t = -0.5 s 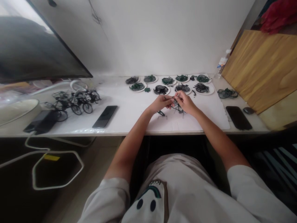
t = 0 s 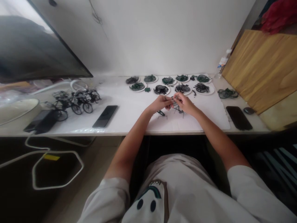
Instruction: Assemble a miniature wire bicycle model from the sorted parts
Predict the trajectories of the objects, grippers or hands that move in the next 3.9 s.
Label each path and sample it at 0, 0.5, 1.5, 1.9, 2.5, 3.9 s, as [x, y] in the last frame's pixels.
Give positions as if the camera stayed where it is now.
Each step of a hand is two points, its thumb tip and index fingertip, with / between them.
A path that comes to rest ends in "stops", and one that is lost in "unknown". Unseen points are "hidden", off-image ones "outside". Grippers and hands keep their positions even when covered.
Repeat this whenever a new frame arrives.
left hand: [176, 102]/[174, 105] [176, 102]/[174, 105] [175, 104]/[175, 106] [173, 104]/[176, 105] [165, 104]/[174, 103] [168, 102]/[176, 101]

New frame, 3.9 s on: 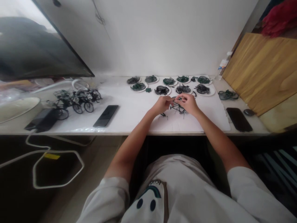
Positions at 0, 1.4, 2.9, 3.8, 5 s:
left hand: [169, 103]/[176, 101] [172, 103]/[175, 105] [175, 104]/[174, 107] [175, 105]/[173, 109] [174, 106]/[172, 110]

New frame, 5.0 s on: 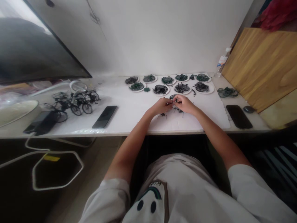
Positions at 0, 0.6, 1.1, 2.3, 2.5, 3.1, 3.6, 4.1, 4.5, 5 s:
partly assembled miniature bicycle frame: [175, 105] [176, 105] [174, 104] [173, 100] [173, 100] [173, 101] [173, 101] [170, 103] stops
left hand: [173, 105]/[171, 109] [174, 102]/[174, 104] [167, 88]/[168, 91] [162, 86]/[164, 87] [161, 86]/[163, 87] [161, 85]/[162, 87] [160, 85]/[162, 87] [161, 85]/[163, 88] [165, 90]/[165, 91] [165, 91]/[166, 92]

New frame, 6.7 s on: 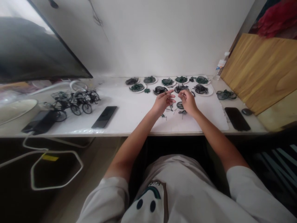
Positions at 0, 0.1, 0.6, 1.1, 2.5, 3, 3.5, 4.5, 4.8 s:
thin black crank piece with axle: [166, 94] [170, 94] [171, 95] [172, 95] [171, 95] [172, 95] stops
left hand: [171, 93]/[173, 91] [174, 94]/[176, 93] [177, 96]/[180, 96] [179, 98]/[181, 96] [178, 96]/[178, 97] [178, 97]/[179, 96] [179, 98]/[179, 96] [180, 97]/[180, 95] [178, 99]/[180, 97]

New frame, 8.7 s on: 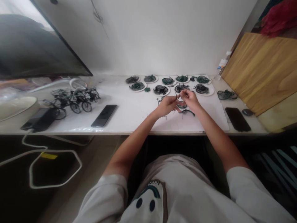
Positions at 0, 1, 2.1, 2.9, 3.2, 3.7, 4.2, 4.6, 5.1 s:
left hand: [180, 102]/[184, 96] [178, 99]/[177, 101] [172, 92]/[171, 95] [173, 94]/[172, 96] stops
right hand: [180, 92]/[181, 95] [174, 96]/[176, 98] [175, 95]/[173, 95] [175, 94]/[175, 96] [175, 94]/[175, 96] [175, 94]/[175, 97] [174, 95]/[174, 97] stops

